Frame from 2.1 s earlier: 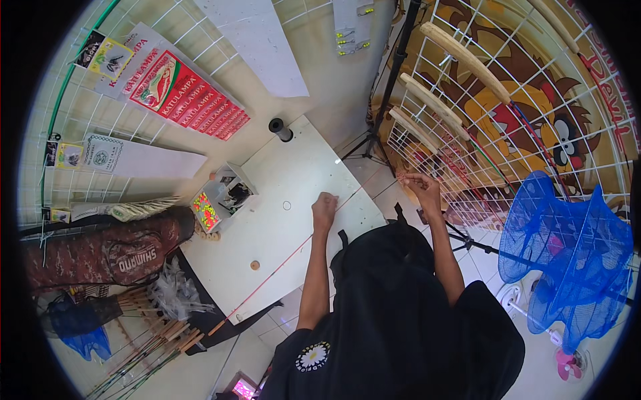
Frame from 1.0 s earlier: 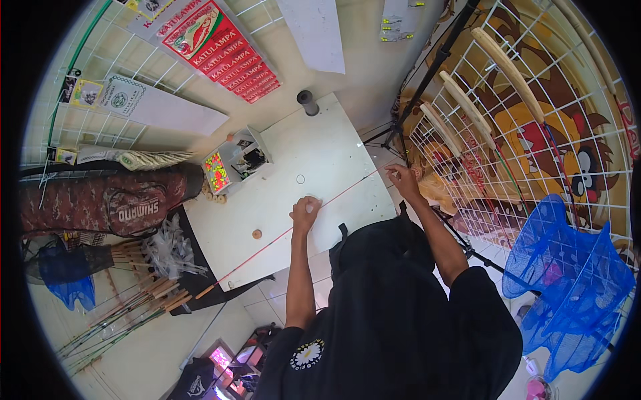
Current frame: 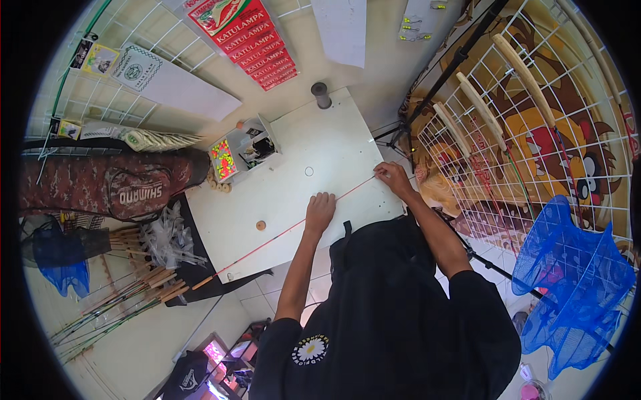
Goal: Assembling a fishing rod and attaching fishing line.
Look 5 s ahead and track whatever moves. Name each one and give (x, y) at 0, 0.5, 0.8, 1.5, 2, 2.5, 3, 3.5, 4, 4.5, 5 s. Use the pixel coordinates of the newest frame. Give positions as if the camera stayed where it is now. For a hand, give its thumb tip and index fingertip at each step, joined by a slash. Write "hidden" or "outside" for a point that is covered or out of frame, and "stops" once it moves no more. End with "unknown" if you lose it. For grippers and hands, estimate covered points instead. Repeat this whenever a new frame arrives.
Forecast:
thin red fishing rod with wooden handle: (303, 221) (290, 229) (287, 233) (274, 245) (207, 293) (167, 329) (141, 355) (134, 353) (132, 339) (135, 320) (126, 315)
left hand: (334, 201)/(331, 202) (331, 202)/(327, 194) (329, 204)/(325, 195) (328, 202)/(325, 193) (357, 165)/(354, 138) (354, 189)/(355, 180) (334, 181)/(336, 162) (333, 188)/(337, 167) (340, 205)/(342, 182) (337, 202)/(336, 197) (337, 195)/(334, 190)
right hand: (377, 176)/(376, 171) (380, 177)/(379, 174) (383, 178)/(382, 176) (385, 178)/(386, 176) (379, 176)/(376, 166) (361, 193)/(364, 182) (341, 199)/(348, 191) (348, 190)/(352, 176) (345, 190)/(351, 171) stops

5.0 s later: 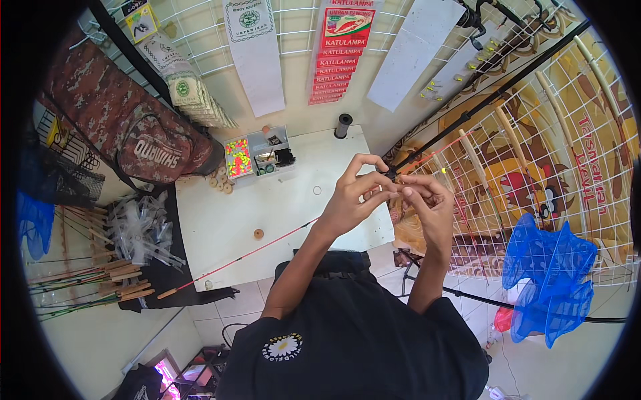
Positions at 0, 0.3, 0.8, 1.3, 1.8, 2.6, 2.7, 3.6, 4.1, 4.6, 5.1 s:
thin red fishing rod with wooden handle: (319, 218) (314, 220) (319, 217) (314, 215) (310, 218) (307, 221) stops
left hand: (392, 195)/(391, 190) (390, 193)/(387, 187) (389, 189)/(388, 171) (371, 191)/(373, 172) (361, 196)/(365, 180) (361, 200)/(370, 186) (361, 199)/(370, 186) (369, 192)/(370, 177) (385, 185)/(383, 184) (380, 178)/(377, 176) (386, 172)/(384, 174)
right hand: (403, 190)/(403, 176) (401, 197)/(404, 191) (417, 189)/(420, 186) (412, 185)/(415, 180) (405, 187)/(402, 181) (401, 188)/(397, 181) (399, 188)/(397, 181) (397, 193)/(394, 185) (398, 193)/(396, 186) (402, 192)/(397, 181) (410, 194)/(407, 181)

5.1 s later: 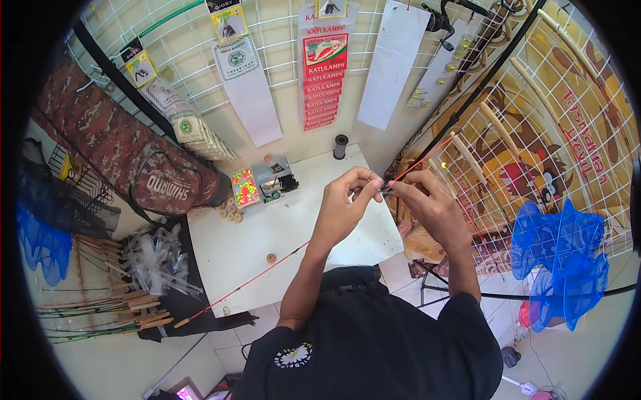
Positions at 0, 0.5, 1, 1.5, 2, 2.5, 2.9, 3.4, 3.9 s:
thin red fishing rod with wooden handle: (311, 239) (316, 239) (313, 242) (306, 244) (301, 245) (301, 241) (297, 246) (303, 240) (303, 244)
left hand: (379, 182)/(378, 185) (381, 179)/(381, 180) (385, 190)/(382, 189) (375, 186)/(375, 184) (376, 193)/(367, 177) (370, 193)/(360, 183) (371, 189)/(365, 181) (372, 192)/(370, 186) (373, 196)/(377, 183)
right hand: (405, 200)/(399, 188) (412, 205)/(404, 192) (401, 195)/(401, 185) (386, 192)/(388, 186) (386, 194)/(388, 187) (383, 197)/(389, 188) (386, 192)/(393, 191) (391, 191)/(389, 193) (388, 194)/(387, 190)

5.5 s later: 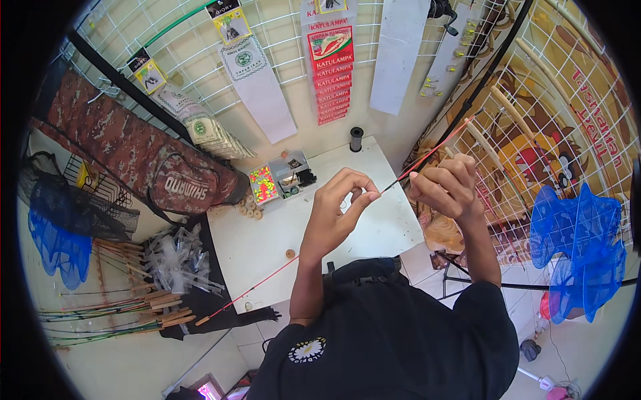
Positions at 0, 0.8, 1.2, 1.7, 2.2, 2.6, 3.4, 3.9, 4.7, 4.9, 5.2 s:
thin red fishing rod with wooden handle: (316, 243) (334, 232) (329, 236) (335, 244) (304, 225) (271, 201) (199, 163) (255, 88) (255, 27) (253, 25) (254, 35)
left hand: (374, 196)/(372, 193) (364, 200)/(359, 201) (351, 200)/(347, 200) (314, 215)/(310, 217) (274, 234)/(270, 233) (253, 237)/(250, 227) (194, 124)/(191, 113) (276, 130)/(251, 106) (304, 187)/(302, 185) (303, 192)/(302, 191) (301, 197)/(302, 199)
right hand: (417, 179)/(416, 178) (420, 179)/(419, 180) (389, 194)/(392, 175) (361, 182)/(355, 179) (360, 127)/(353, 131) (359, 40)/(345, 37) (269, 206)/(259, 193) (284, 155)/(279, 151) (288, 146)/(284, 138) (287, 152)/(284, 143) (287, 158)/(284, 148)

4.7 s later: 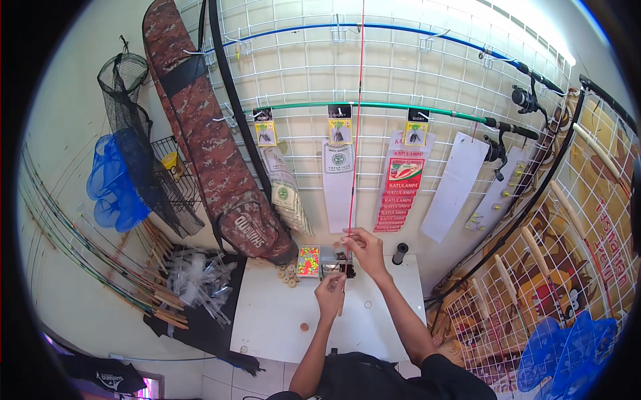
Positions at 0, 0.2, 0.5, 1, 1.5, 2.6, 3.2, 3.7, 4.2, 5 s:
thin red fishing rod with wooden handle: (358, 140) (357, 137) (354, 145) (357, 145) (359, 165) (356, 190) stops
small wooden line spool: (304, 327) (304, 327) (304, 327) (304, 327) hidden (319, 332) (337, 350) (311, 322) (315, 266) (361, 284)
left hand: (343, 277)/(342, 275) (341, 281)/(339, 280) (336, 285)/(336, 287) (338, 300)/(325, 287) (323, 326)/(304, 307) (328, 336)/(325, 329) (340, 351)/(340, 346) (314, 320)/(312, 316) (318, 266)/(313, 261) (338, 277)/(337, 266)
right hand: (345, 240)/(345, 232) (342, 244)/(342, 236) (340, 249)/(340, 240) (338, 261)/(341, 250) (344, 268)/(349, 253) (359, 316)/(359, 307) (348, 330)/(345, 324) (341, 330)/(344, 315) (355, 291)/(359, 276) (357, 291)/(360, 279)

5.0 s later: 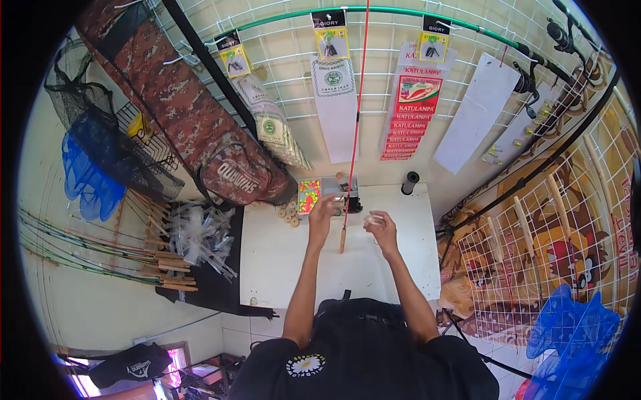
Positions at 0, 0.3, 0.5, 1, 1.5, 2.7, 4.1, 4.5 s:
thin red fishing rod with wooden handle: (360, 100) (362, 90) (370, 92) (345, 89) (344, 92) (335, 150) stops
small wooden line spool: (370, 221) (371, 241) (371, 246) (372, 245) (369, 253) (347, 275) (329, 262) (335, 275)
left hand: (343, 213)/(341, 200) (353, 219)/(343, 209) (350, 217)/(348, 211) (357, 222)/(356, 216) (356, 231)/(344, 213) (351, 280)/(348, 272) (334, 270)/(329, 255) (337, 282)/(337, 267)
right hand: (365, 226)/(368, 213) (369, 246)/(383, 229) (369, 251)/(376, 237) (371, 249)/(372, 237) (369, 257)/(367, 246) (354, 272)/(351, 267) (354, 260)/(356, 258) (357, 245)/(357, 241)

